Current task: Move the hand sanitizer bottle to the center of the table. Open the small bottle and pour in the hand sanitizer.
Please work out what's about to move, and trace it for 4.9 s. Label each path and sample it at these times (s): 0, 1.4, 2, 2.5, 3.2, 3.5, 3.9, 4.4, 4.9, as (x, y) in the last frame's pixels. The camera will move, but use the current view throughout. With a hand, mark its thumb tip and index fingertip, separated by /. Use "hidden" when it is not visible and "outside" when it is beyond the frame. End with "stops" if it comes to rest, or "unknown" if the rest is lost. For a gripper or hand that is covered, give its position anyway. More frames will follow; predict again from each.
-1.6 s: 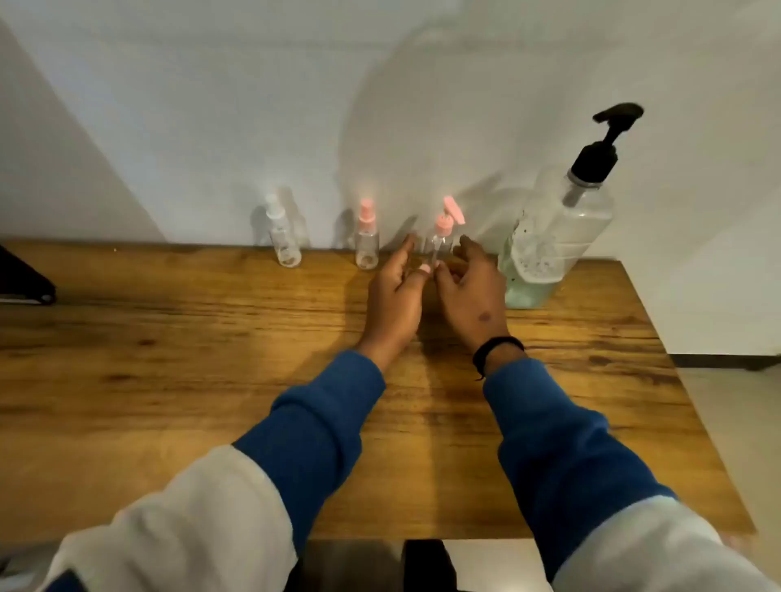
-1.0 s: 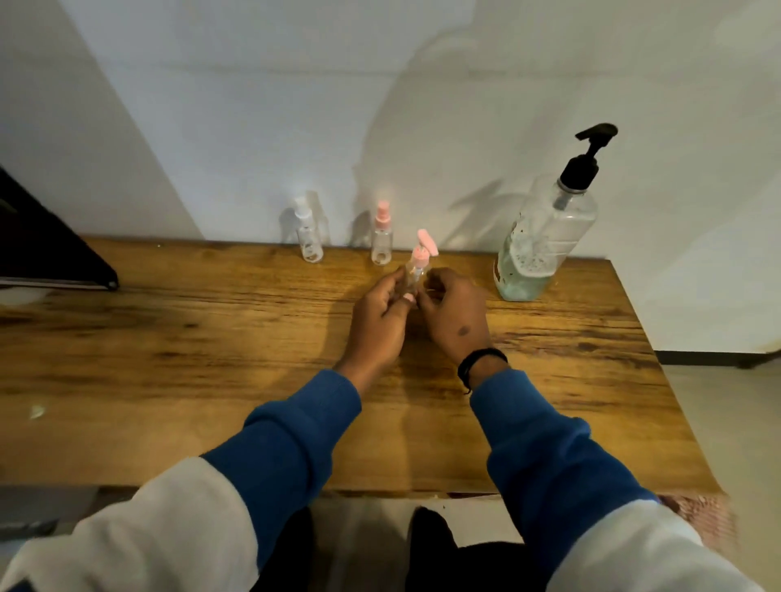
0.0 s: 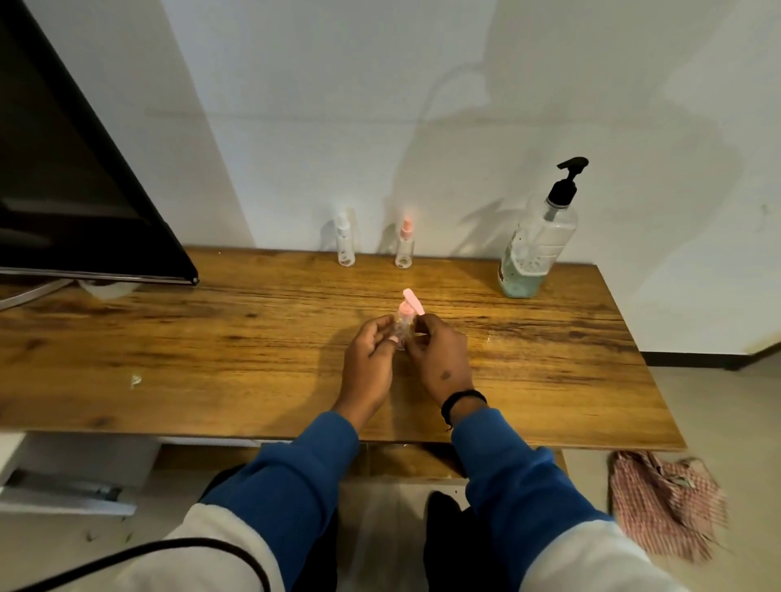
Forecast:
large hand sanitizer bottle with black pump: (538, 243) (538, 243) (540, 238) (515, 281) (503, 304) (500, 312) stops
left hand: (393, 339)/(393, 317) (523, 280)/(500, 259) (527, 271)/(520, 252) (502, 317)/(496, 287) (494, 358)/(482, 313) (453, 342)/(460, 347) (354, 334)/(352, 325) (397, 323)/(388, 301) (396, 321)/(398, 307)
right hand: (408, 337)/(411, 319) (532, 284)/(563, 270) (517, 262)/(538, 257) (491, 308)/(516, 296) (477, 334)/(504, 320) (483, 360)/(499, 358) (408, 334)/(423, 323) (396, 315)/(411, 304) (397, 312)/(410, 303)

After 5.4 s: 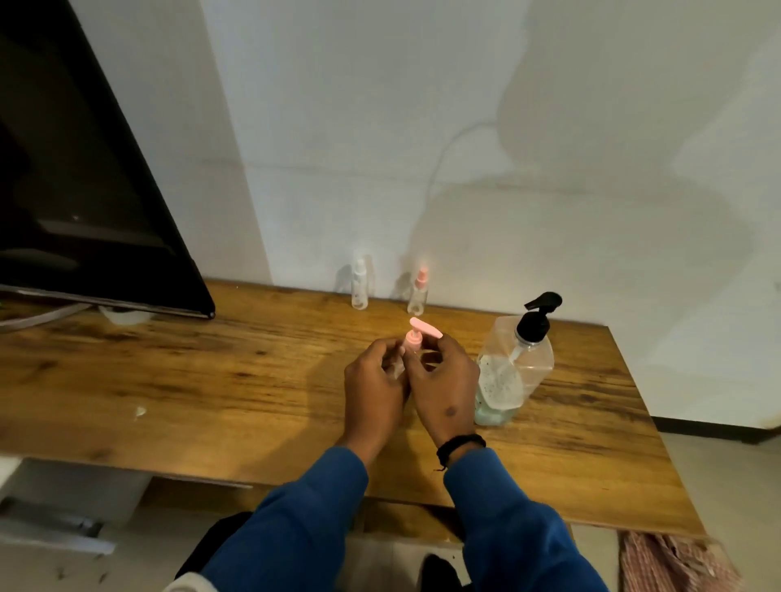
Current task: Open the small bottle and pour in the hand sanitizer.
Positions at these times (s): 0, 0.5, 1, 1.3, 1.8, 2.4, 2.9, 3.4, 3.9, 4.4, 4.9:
small clear plastic bottle: (404, 364) (455, 245) outside outside hidden hidden hidden hidden hidden hidden hidden
pink pump cap with tube: (417, 334) (489, 175) hidden hidden hidden hidden hidden hidden hidden hidden hidden
left hand: (409, 355)/(409, 340) (490, 229)/(465, 195) outside outside unknown
right hand: (407, 342)/(418, 326) (468, 195)/(477, 192) unknown

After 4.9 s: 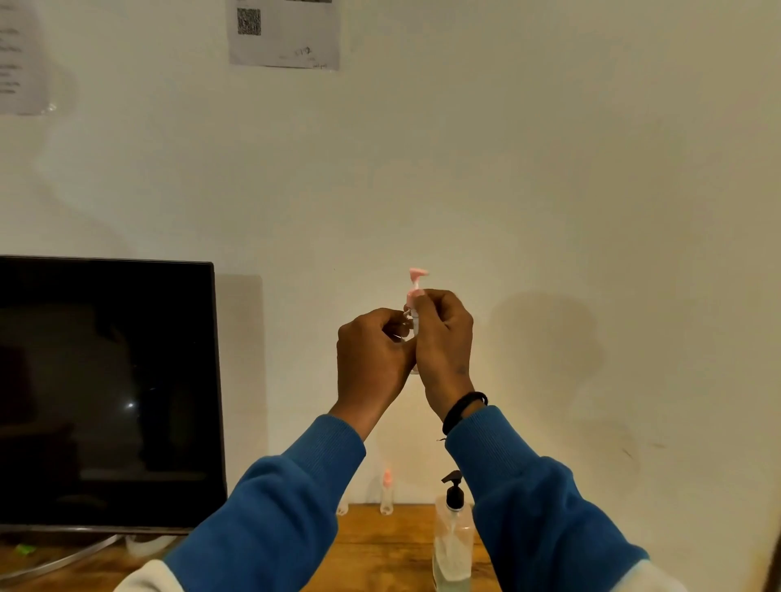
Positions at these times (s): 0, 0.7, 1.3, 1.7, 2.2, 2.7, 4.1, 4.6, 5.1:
small clear plastic bottle: (412, 336) (412, 339) (413, 341) (413, 342) (415, 345) (406, 359) (403, 370) (380, 397) (345, 480)
pink pump cap with tube: (416, 289) (417, 292) (417, 296) (420, 296) (416, 301) (419, 323) (450, 264) (431, 354) (369, 478)
left hand: (418, 321)/(407, 313) (416, 325)/(407, 314) (419, 328)/(409, 320) (415, 329)/(407, 320) (421, 333)/(410, 324) (431, 349)/(405, 343) (422, 366)/(396, 357) (395, 395)/(373, 377) (361, 485)/(346, 466)
right hand: (418, 292)/(413, 298) (408, 292)/(423, 295) (422, 300)/(407, 309) (411, 299)/(419, 301) (426, 301)/(407, 310) (388, 293)/(422, 317) (452, 276)/(439, 263) (423, 364)/(433, 352) (361, 478)/(373, 476)

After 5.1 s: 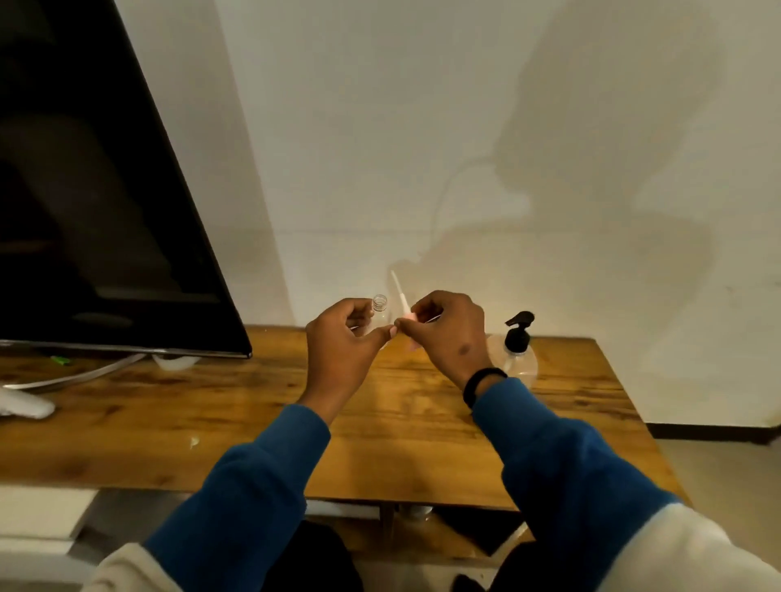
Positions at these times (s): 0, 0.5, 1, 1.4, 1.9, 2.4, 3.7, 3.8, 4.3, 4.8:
small clear plastic bottle: (376, 319) (364, 378) (367, 378) (401, 332) (470, 333) (472, 342) (476, 325) (479, 324) (473, 319) (476, 316)
pink pump cap with tube: (409, 317) (395, 397) (393, 402) (392, 402) (392, 402) (392, 402) hidden hidden hidden hidden
large hand sanitizer bottle with black pump: (512, 361) (512, 361) (512, 361) (512, 361) (512, 361) (497, 375) (494, 377) (494, 377) (487, 372) (495, 371)
left hand: (398, 325)/(376, 301) (379, 382)/(368, 362) (380, 383)/(369, 362) (418, 337)/(405, 312) (491, 341)/(475, 306) (491, 350)/(470, 311) (476, 342)/(466, 320) (477, 337)/(469, 316) (464, 329)/(463, 305) (448, 322)/(450, 310)
right hand: (398, 316)/(412, 314) (386, 390)/(397, 392) (381, 384)/(395, 389) (420, 323)/(423, 320) (535, 286)/(532, 281) (522, 308)/(522, 307) (517, 308)/(517, 313) (520, 308)/(519, 309) stops

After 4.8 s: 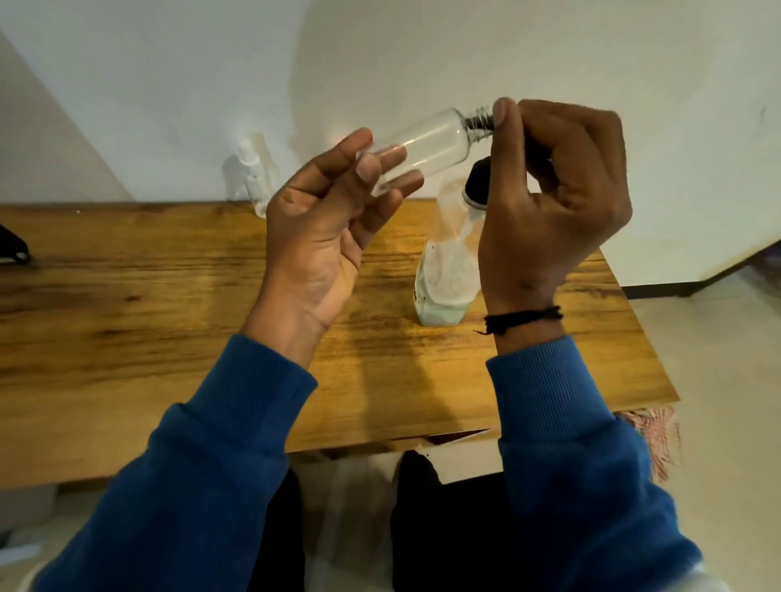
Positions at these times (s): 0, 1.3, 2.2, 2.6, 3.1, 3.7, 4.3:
small clear plastic bottle: (426, 148) (421, 156) (423, 159) (422, 169) (424, 163) stops
left hand: (371, 162)/(374, 139) (374, 187)/(374, 160) (375, 189)/(377, 164) (375, 196)/(377, 171) (376, 192)/(379, 167) stops
right hand: (518, 106)/(514, 122) (520, 92)/(505, 131) (529, 93)/(504, 140) (526, 110)/(501, 160) (527, 100)/(505, 144) stops

